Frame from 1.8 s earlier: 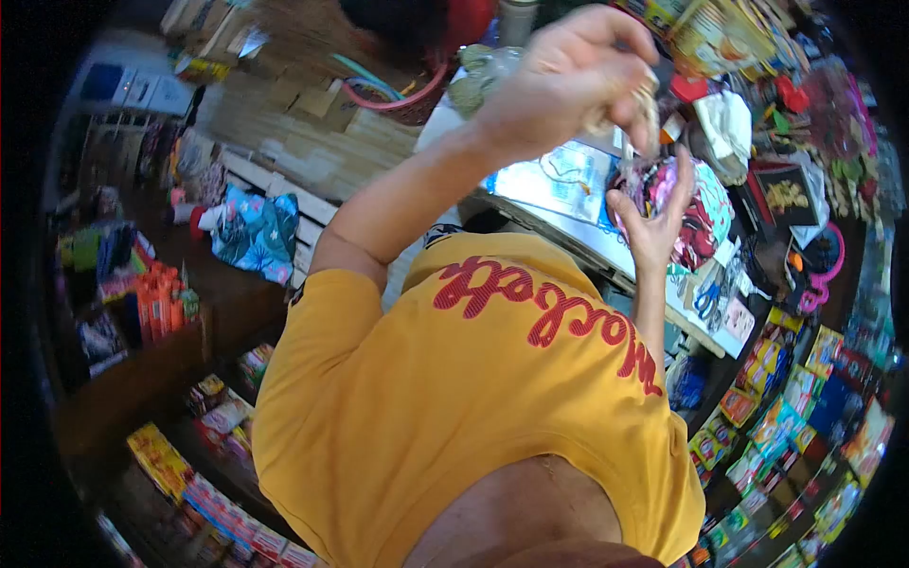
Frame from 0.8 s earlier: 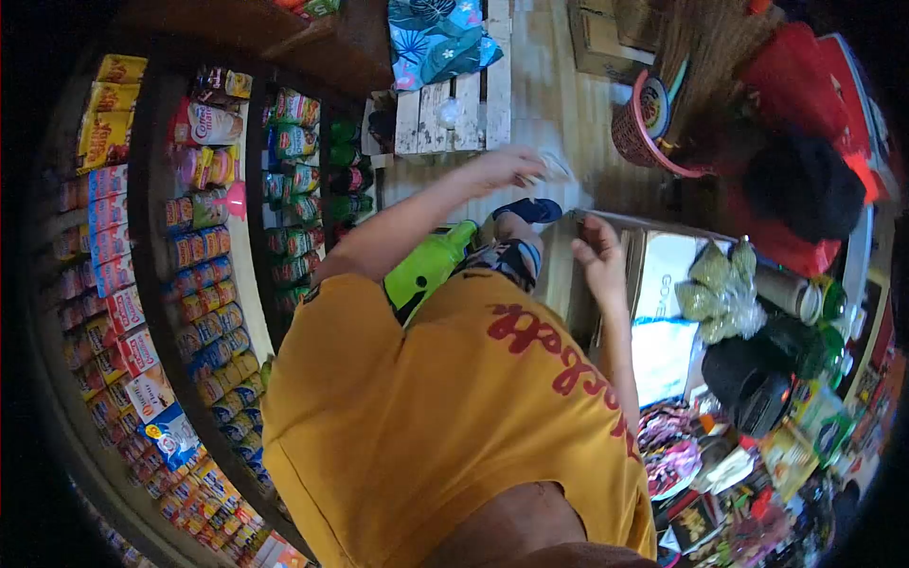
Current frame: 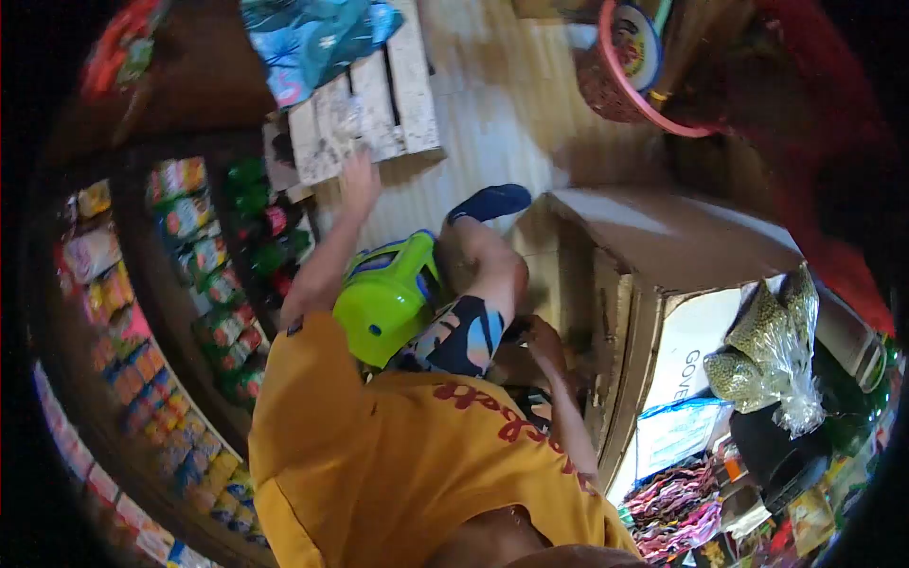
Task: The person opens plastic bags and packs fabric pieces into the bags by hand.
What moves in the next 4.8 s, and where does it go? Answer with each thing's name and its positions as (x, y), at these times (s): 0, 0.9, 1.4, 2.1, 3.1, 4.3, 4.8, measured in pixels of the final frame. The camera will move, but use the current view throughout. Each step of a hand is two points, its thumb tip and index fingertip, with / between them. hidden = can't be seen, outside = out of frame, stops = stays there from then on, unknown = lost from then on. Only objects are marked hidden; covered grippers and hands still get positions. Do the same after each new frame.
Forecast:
blue pack of plastic bags: (679, 435) (679, 435) (679, 435) (685, 432) (685, 417) (636, 379) (435, 274)
small bundle of white string: (352, 135) (288, 243) stops
lime green plastic stool: (384, 297) (418, 254) hidden hidden hidden hidden hidden
left hand: (372, 168)/(369, 152) (477, 280)/(478, 271) (505, 193)/(513, 179) (628, 475)/(655, 474) (643, 481)/(660, 467) (585, 544)/(593, 539) (462, 343)/(458, 320)
right hand: (525, 334)/(528, 322) (536, 360)/(542, 353) (555, 344)/(562, 337) (636, 475)/(642, 477) (614, 489)/(617, 493) (574, 476)/(585, 467) (458, 320)/(433, 302)

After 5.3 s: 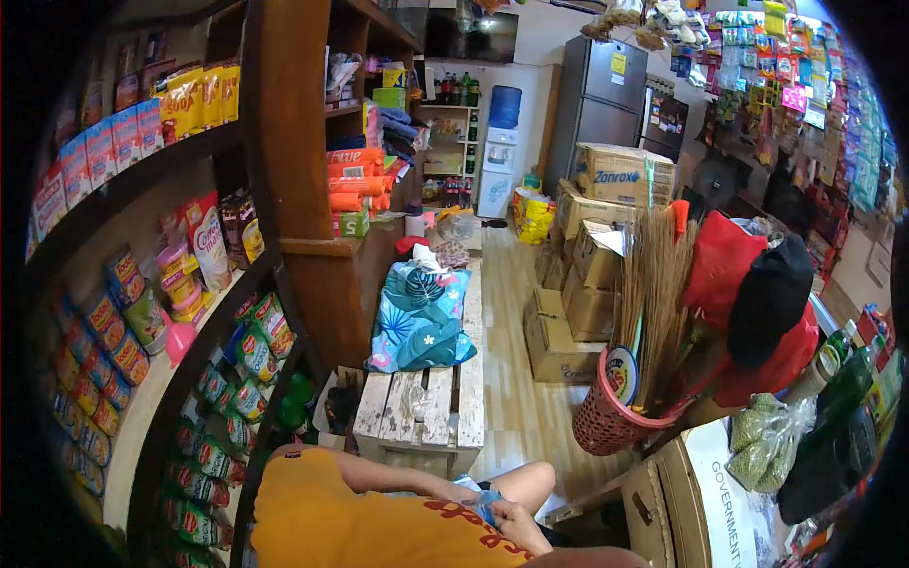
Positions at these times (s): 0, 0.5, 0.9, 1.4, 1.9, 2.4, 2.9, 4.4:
blue pack of plastic bags: (484, 504) (515, 477) (507, 450) (508, 474) (530, 526) (598, 531) (617, 565) (867, 392)
clear plastic bag: hidden hidden hidden hidden hidden hidden (688, 329) (731, 463)
left hand: (473, 523)/(482, 514) (505, 479)/(528, 457) (547, 443)/(567, 409) (549, 475)/(568, 459) (581, 509)/(618, 486) (667, 507)/(672, 481) (674, 169)/(686, 179) (755, 467)/(756, 467)
right hand: (490, 515)/(482, 513) (537, 477)/(532, 474) (568, 421)/(566, 423) (612, 448)/(612, 447) (670, 462)/(665, 438) (623, 516)/(712, 429) (640, 554)/(646, 535) (869, 435)/(879, 401)

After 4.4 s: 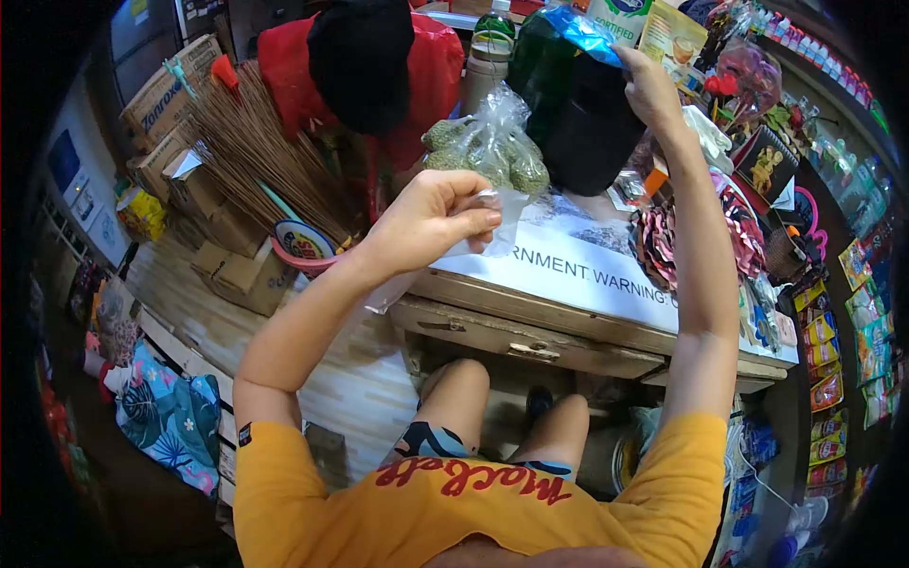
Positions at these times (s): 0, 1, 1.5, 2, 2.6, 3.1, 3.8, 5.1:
blue pack of plastic bags: (582, 43) (678, 127) stops
clear plastic bag: (462, 244) (585, 269) (568, 275) (561, 261) (608, 272) (604, 241) (570, 241) (494, 270)
bunch of round patterned fabric pieces: (736, 224) (736, 224) (736, 224) (736, 224) (736, 224) (728, 215) (776, 197) (768, 199)
left hand: (498, 221)/(499, 217) (575, 273)/(581, 268) (558, 254)/(554, 250) (622, 294)/(605, 271) (610, 233)/(616, 221) (556, 220)/(581, 194) (517, 222)/(541, 197) (599, 306)/(598, 282)
right hand: (628, 77)/(613, 43) (669, 280)/(657, 283) (648, 285)/(657, 281) (631, 286)/(649, 274) (643, 291)/(651, 291) (740, 223)/(748, 213) (794, 208)/(788, 198) (800, 195)/(793, 194)

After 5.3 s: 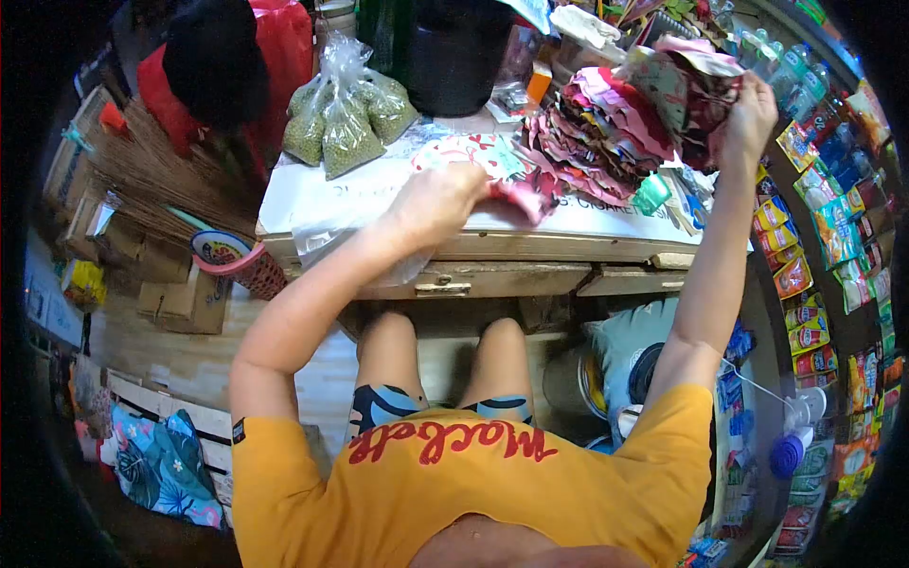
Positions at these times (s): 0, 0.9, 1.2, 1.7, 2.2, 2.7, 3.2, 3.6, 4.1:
clear plastic bag: (369, 227) (361, 229) (364, 187) (420, 171) (401, 178) (503, 216) (499, 214) (493, 231) (444, 168)
bunch of round patterned fabric pieces: (685, 97) (455, 183) (500, 184) (470, 228) (483, 251) (564, 110) (541, 171) (497, 225) (445, 169)
left hand: (486, 193)/(473, 189) (439, 161)/(446, 131) (433, 116)/(434, 81) (446, 122)/(448, 118) (353, 137)/(383, 121) (498, 141)/(492, 127) (505, 154)/(542, 113) (545, 155)/(550, 131) (522, 210)/(538, 166)
right hand: (748, 71)/(738, 69) (458, 105)/(451, 83) (527, 170)/(512, 123) (491, 220)/(476, 188) (502, 242)/(486, 215) (575, 134)/(621, 109) (542, 186)/(549, 143) (515, 181)/(542, 159) (487, 149)/(508, 122)

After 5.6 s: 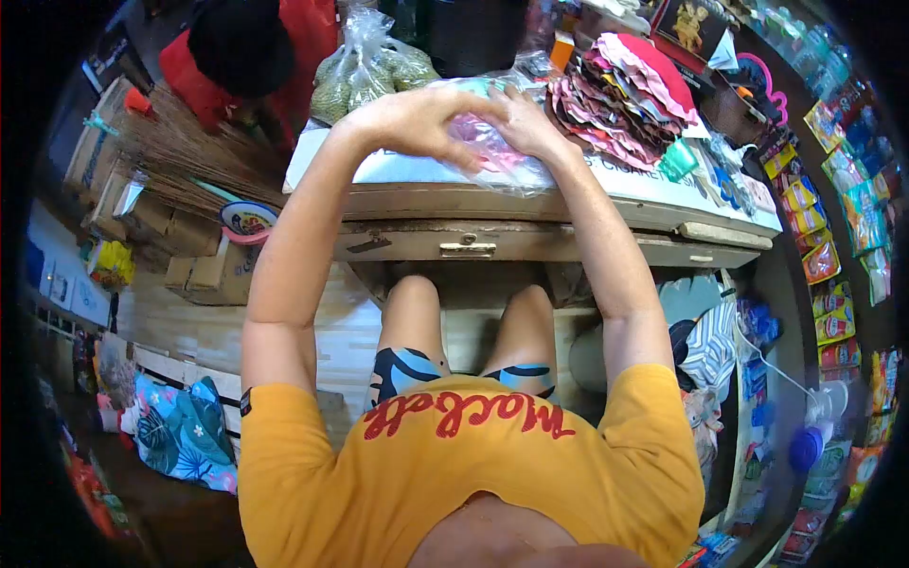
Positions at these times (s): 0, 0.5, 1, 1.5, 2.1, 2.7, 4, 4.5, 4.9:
blue pack of plastic bags: outside outside outside outside outside outside (720, 153) stops
clear plastic bag: (494, 139) (496, 143) (482, 127) (489, 140) (488, 134) (491, 137) (463, 128) stops
bunch of round patterned fabric pieces: (483, 128) (485, 127) (473, 113) (480, 124) (483, 119) (484, 124) (462, 119) stops
left hand: (472, 164)/(503, 114) (524, 157)/(519, 111) (487, 141)/(473, 113) (482, 139)/(474, 108) (481, 138)/(475, 109) (490, 145)/(477, 112) (686, 182)/(692, 176) (703, 162)/(712, 158) (697, 173)/(696, 169)
right hand: (475, 112)/(487, 91) (549, 136)/(552, 110) (497, 116)/(492, 91) (493, 133)/(492, 109) (505, 147)/(508, 133) outside (742, 195)/(738, 177) (724, 152)/(725, 155) (730, 168)/(730, 172)

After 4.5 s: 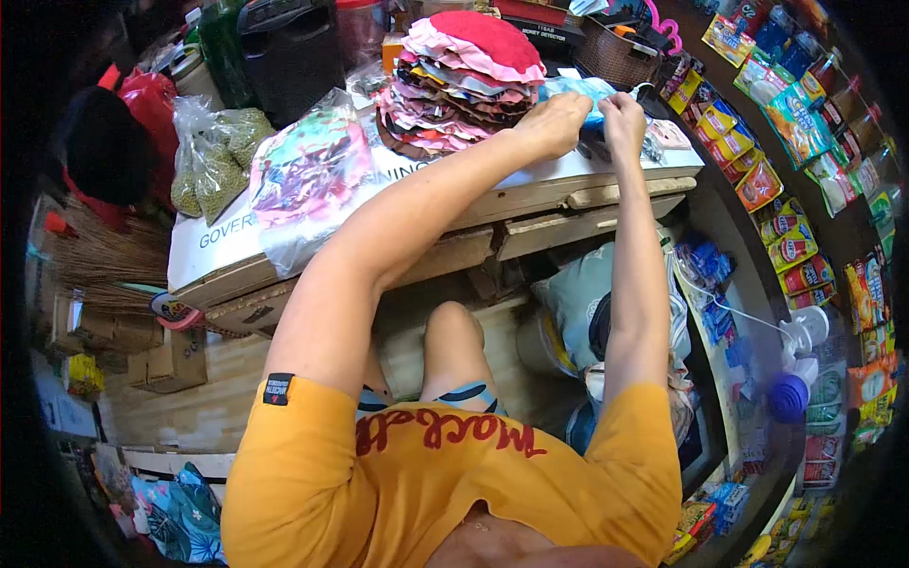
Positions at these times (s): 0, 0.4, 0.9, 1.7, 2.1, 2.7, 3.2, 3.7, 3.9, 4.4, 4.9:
blue pack of plastic bags: (585, 102) (594, 106) (596, 110) (595, 111) (580, 100) (572, 106) (535, 135) stops
clear plastic bag: hidden hidden hidden hidden hidden (468, 137) (335, 247) (323, 258) (325, 255) (314, 248) (329, 260)
left hand: (572, 120)/(583, 112) (573, 134)/(573, 130) (576, 126)/(577, 124) (577, 114)/(575, 111) (593, 126)/(594, 116) (392, 71)/(401, 68) (330, 149)/(330, 143) (293, 174)/(284, 200) (304, 191)/(294, 206) (255, 314)/(253, 307) (244, 286)/(254, 282)
right hand: (601, 101)/(605, 103) (612, 116)/(613, 120) (614, 121)/(613, 122) (610, 124)/(610, 122) (581, 126)/(582, 113) (576, 126)/(589, 109) (365, 188)/(365, 180) (339, 166)/(344, 173) (341, 144)/(345, 155) (428, 100)/(428, 107) (430, 128)/(428, 133)

